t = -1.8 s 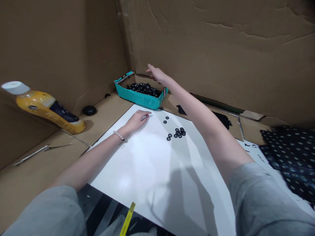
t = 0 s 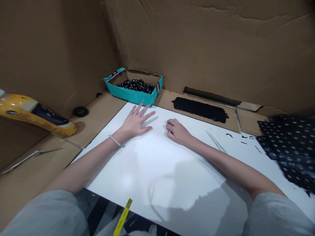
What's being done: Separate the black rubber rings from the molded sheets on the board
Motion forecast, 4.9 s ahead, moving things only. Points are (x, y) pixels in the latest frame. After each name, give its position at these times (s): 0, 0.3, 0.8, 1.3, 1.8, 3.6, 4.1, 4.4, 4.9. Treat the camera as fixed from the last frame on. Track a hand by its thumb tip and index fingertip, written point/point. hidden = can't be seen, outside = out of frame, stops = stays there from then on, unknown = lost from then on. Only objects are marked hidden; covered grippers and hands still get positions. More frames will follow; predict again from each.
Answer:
left hand: (152, 127)/(155, 113) (157, 136)/(162, 121) (159, 137)/(163, 122) (158, 138)/(162, 125) unknown
right hand: (168, 130)/(167, 132) (169, 135)/(168, 135) (171, 134)/(173, 137) (175, 108)/(180, 118) (157, 60)/(151, 67) (254, 129)/(253, 122) unknown

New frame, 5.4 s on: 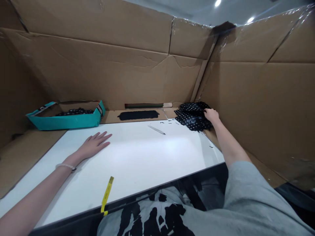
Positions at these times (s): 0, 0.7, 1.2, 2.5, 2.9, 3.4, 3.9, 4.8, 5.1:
slim silver pen-like tool: (157, 130) (157, 130) (157, 130) (157, 130) (157, 130) (158, 129) (165, 123) (169, 126) (175, 120)
black molded rubber ring sheet: (197, 115) (178, 112) (143, 148) (148, 151) (148, 151) (148, 148) (160, 161) (166, 166) (151, 148)
left hand: (109, 142)/(111, 135) (121, 134)/(127, 137) (130, 141)/(133, 132) (128, 144)/(129, 139) (127, 152)/(127, 148) (130, 146)/(133, 145) (148, 187)/(156, 193) (144, 173)/(146, 175) (129, 143)/(127, 142)
right hand: (204, 112)/(204, 110) (182, 98)/(181, 96) unknown

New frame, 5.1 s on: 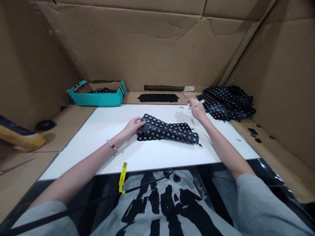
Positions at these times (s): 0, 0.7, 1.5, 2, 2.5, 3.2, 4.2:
slim silver pen-like tool: (198, 104) (163, 125) (163, 126) (162, 126) (163, 127) (162, 128) (161, 130)
left hand: (148, 122)/(146, 121) (150, 132)/(146, 133) (150, 132)/(141, 132) (148, 137)/(147, 134) (146, 135)/(144, 133) (145, 136)/(138, 136) (146, 135)/(140, 136)
right hand: (191, 99)/(187, 105) (152, 126)/(155, 127) (152, 127)/(154, 128) (152, 128)/(153, 129) (151, 128)/(153, 130) (151, 131)/(151, 132) (150, 130)/(151, 132)

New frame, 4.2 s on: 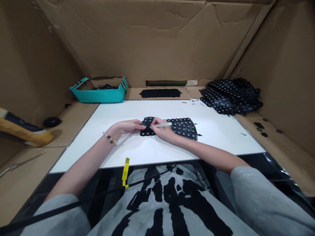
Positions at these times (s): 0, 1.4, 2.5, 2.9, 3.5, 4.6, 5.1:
slim silver pen-like tool: (163, 125) (168, 113) stops
black molded rubber ring sheet: (172, 128) (171, 127) (170, 128) (171, 126) (170, 126) (163, 128) (163, 128)
small black rubber piece: hidden hidden hidden hidden (145, 127) (244, 115) hidden
left hand: (149, 130)/(143, 131) (147, 129)/(142, 129) (149, 127)/(146, 128) (149, 126)/(147, 125) (151, 125)/(149, 126) (136, 116)/(134, 113) (133, 114)/(134, 110)
right hand: (153, 126)/(154, 127) (148, 123)/(148, 126) (147, 130)/(149, 131) (149, 128)/(149, 127) (147, 127)/(149, 126) (239, 114)/(240, 115) (181, 101)/(181, 101)

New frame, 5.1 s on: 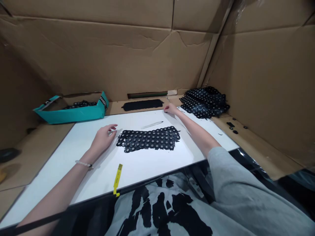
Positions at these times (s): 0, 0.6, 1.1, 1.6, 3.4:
black molded rubber ring sheet: (149, 134) (148, 133) (148, 133) (149, 134) (55, 140)
left hand: (116, 131)/(118, 126) (125, 135)/(126, 131) (126, 136)/(124, 132) (125, 133)/(124, 132) (99, 130)/(98, 126)
right hand: (165, 112)/(165, 112) (202, 109)/(202, 108) (196, 117)/(194, 115) (170, 131)/(172, 129) (190, 99)/(191, 97)

